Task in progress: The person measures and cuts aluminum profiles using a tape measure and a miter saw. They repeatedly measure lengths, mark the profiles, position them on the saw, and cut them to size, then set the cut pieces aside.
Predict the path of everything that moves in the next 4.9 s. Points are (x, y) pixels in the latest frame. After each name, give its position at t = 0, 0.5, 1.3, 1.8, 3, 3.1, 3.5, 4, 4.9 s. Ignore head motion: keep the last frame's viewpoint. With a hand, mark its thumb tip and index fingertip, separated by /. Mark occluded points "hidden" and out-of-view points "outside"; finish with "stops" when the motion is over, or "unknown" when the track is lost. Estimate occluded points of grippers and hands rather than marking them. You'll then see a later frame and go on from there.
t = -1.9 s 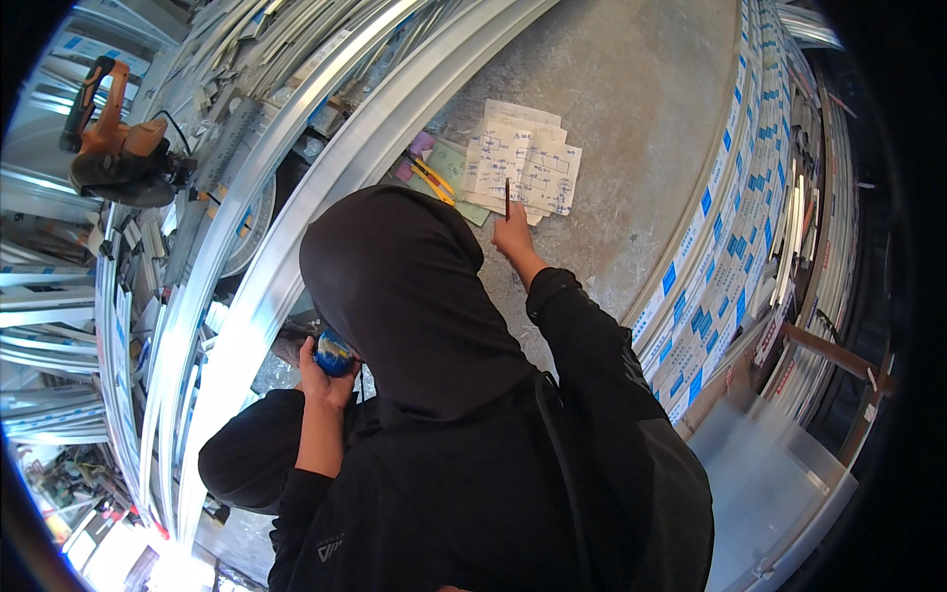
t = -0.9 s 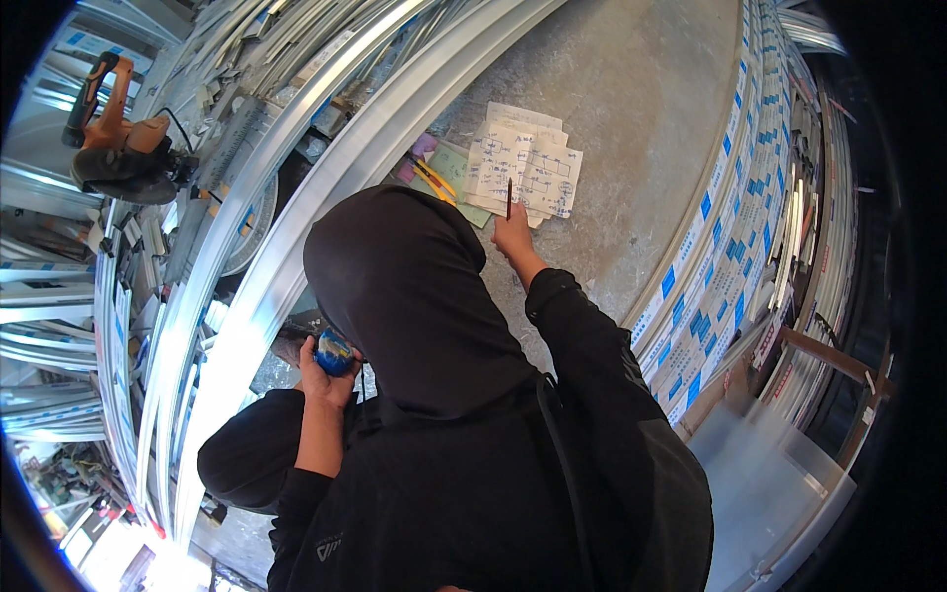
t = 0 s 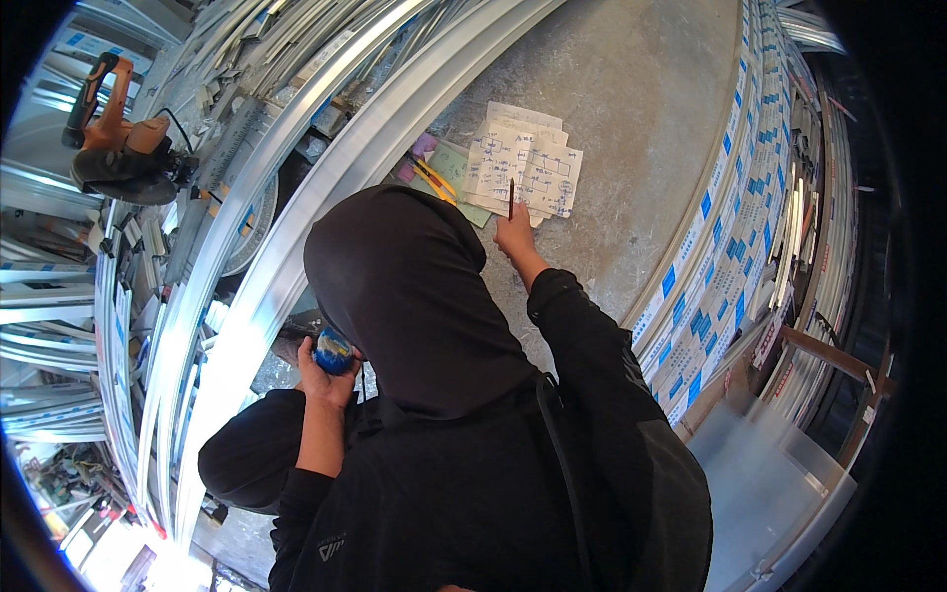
red pencil: (512, 200) (502, 201) (447, 105) (180, 331) hidden hidden outside outside outside
blue tape measure: (333, 351) (331, 350) (264, 336) (211, 343) (231, 329) (213, 349) (221, 342) (234, 332) (251, 238)
left hand: (308, 335)/(334, 331) (306, 333)/(332, 329) (230, 325)/(240, 296) (189, 355)/(145, 299) (247, 297)/(251, 301) (234, 315)/(237, 322) (252, 300)/(261, 313) (256, 293)/(262, 305) (271, 187)/(277, 207)
right hand: (502, 218)/(504, 204) (488, 222)/(486, 223) (423, 105)/(412, 109) (204, 320)/(209, 296) (483, 41)/(484, 59) (522, 21)/(522, 37) (491, 6)/(494, 14) (435, 13)/(442, 16) (426, 3)/(434, 8)

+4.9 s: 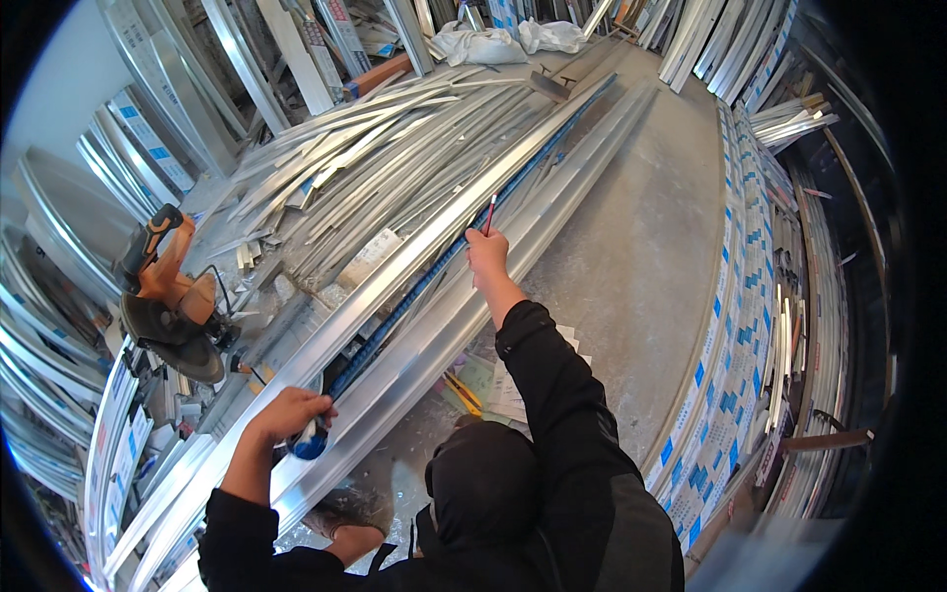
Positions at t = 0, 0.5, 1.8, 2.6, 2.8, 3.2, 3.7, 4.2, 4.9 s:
red pencil: (490, 216) (484, 222) (297, 407) (332, 333) (329, 354) (315, 370) (308, 375) (303, 374) (350, 331)
blue tape measure: (308, 440) (346, 394) (243, 475) (243, 475) (244, 475) (245, 475) (245, 475) (248, 476) (230, 497)
left hand: (329, 400)/(332, 417) (367, 353)/(369, 369) (243, 443)/(237, 454) (237, 441)/(232, 454) (236, 439)/(232, 453) (235, 439)/(233, 454) (233, 439)/(232, 452) (235, 439)/(234, 452) (233, 463)/(239, 468)
right hand: (468, 229)/(475, 233) (460, 237)/(467, 233) (293, 413)/(266, 388) (306, 339)/(302, 335) (298, 362)/(293, 362) (294, 382)/(292, 381) (288, 388)/(289, 389) (287, 390)/(289, 391) (342, 344)/(336, 365)

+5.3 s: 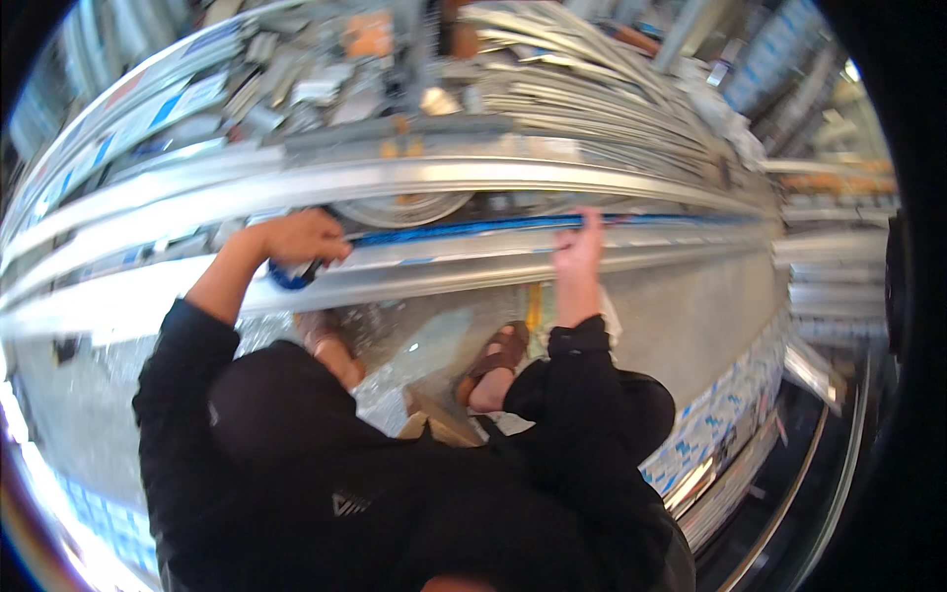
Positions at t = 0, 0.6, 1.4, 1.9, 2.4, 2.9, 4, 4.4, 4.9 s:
red pencil: (558, 218) (602, 267) (452, 173) (486, 180) (508, 185) (432, 222) hidden hidden hidden
blue tape measure: (293, 271) (266, 315) (313, 287) (348, 267) (463, 236) (413, 255) (426, 343) (424, 316) (424, 316)
left hand: (347, 252)/(332, 263) (315, 299)/(310, 309) (306, 228)/(327, 236) (229, 214)/(247, 216) (128, 238)/(137, 227) (129, 260)/(138, 247) (205, 341)/(211, 344) (168, 281)/(138, 281) (281, 222)/(271, 173)
right hand: (588, 204)/(582, 215) (588, 255)/(571, 259) (404, 166)/(394, 185) (320, 249)/(319, 249) (471, 217)/(476, 223) (398, 254)/(413, 261) (417, 346)/(411, 325) (432, 320)/(438, 323) (565, 185)/(560, 194)

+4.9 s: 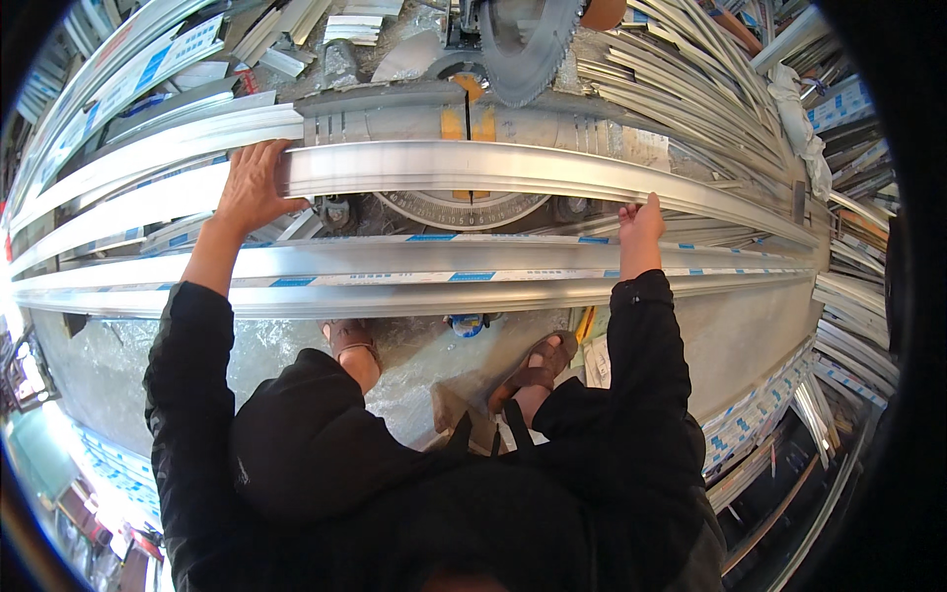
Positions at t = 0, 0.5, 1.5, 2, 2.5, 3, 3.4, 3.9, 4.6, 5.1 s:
long aluminum profile: (451, 166) (476, 159) (461, 127) (455, 125) (475, 128) (448, 118) (420, 117) (354, 114) (340, 113) (335, 115)
orange and gray miter saw: (530, 38) (530, 38) (530, 38) (530, 38) (530, 38) outside (526, 38) (494, 76) (492, 66) (500, 76)
left hand: (301, 204)/(288, 141) (280, 201)/(269, 142) (301, 168)/(284, 113) (312, 168)/(291, 109) (318, 161)/(295, 116) (317, 164)/(292, 113) (311, 161)/(289, 111) (302, 155)/(281, 110) stops
right hand: (652, 191)/(643, 197) (660, 193)/(652, 197) (664, 155)/(656, 159) (669, 157)/(658, 163) (734, 169)/(730, 170) unknown

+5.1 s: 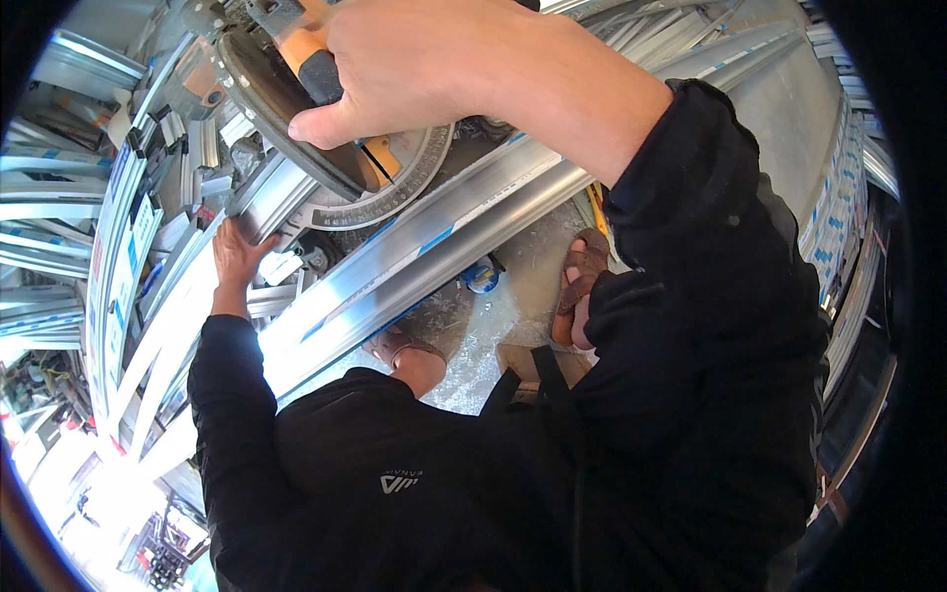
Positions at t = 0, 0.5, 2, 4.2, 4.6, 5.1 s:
long aluminum profile: (275, 192) (275, 193) (290, 186) (224, 265) (232, 282) (223, 263)
orange and gray miter saw: (289, 101) (293, 108) (341, 86) (309, 53) (293, 37) (294, 40)
left hand: (274, 238)/(234, 219) (274, 237)/(233, 217) (286, 234)/(248, 215) (280, 235)/(241, 215) (292, 258)/(255, 233) (276, 236)/(240, 214)
right hand: (316, 130)/(338, 66) (335, 157)/(383, 72) (396, 173)/(439, 122) (281, 6)/outside outside outside

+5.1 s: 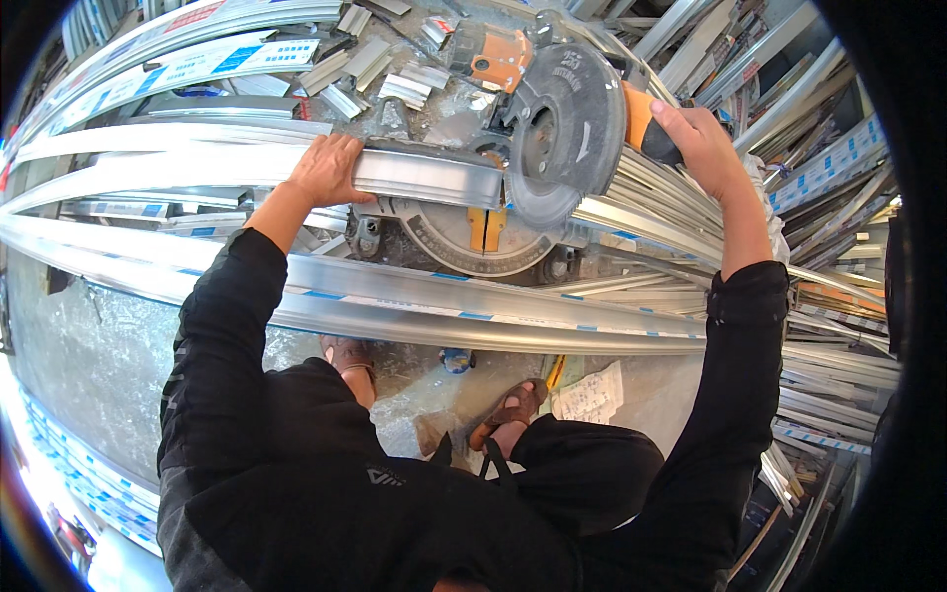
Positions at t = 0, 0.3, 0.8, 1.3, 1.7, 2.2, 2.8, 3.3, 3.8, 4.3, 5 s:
long aluminum profile: (318, 167) (319, 167) (320, 168) (323, 168) (322, 167) (320, 165) (315, 154) (291, 156) (291, 156) (291, 156) hidden
shorter aluminum profile piece: (651, 234) (651, 234) (651, 234) (651, 234) (651, 234) (651, 234) (651, 234) (637, 232) (728, 266) (774, 473) (690, 540)
orange and gray miter saw: (565, 130) (565, 134) (562, 141) (558, 149) (555, 159) (545, 178) (571, 103) (587, 83) stops
left hand: (368, 196)/(359, 149) (368, 197)/(358, 150) (368, 195)/(359, 151) (369, 196)/(358, 149) (368, 196)/(358, 150) (369, 193)/(360, 144) (353, 190)/(346, 136) (271, 201)/(273, 152) (283, 324)/(269, 311) (636, 589)/(696, 481) unknown
right hand: (652, 107)/(672, 145) (651, 111)/(669, 145) (646, 136)/(663, 165) (637, 164)/(648, 182) (625, 197)/(632, 175) (593, 244)/(615, 234) (721, 118)/(716, 109) (620, 223)/(613, 232) (725, 254)/(717, 256) (770, 409)/(763, 402) (763, 418)/(773, 387)

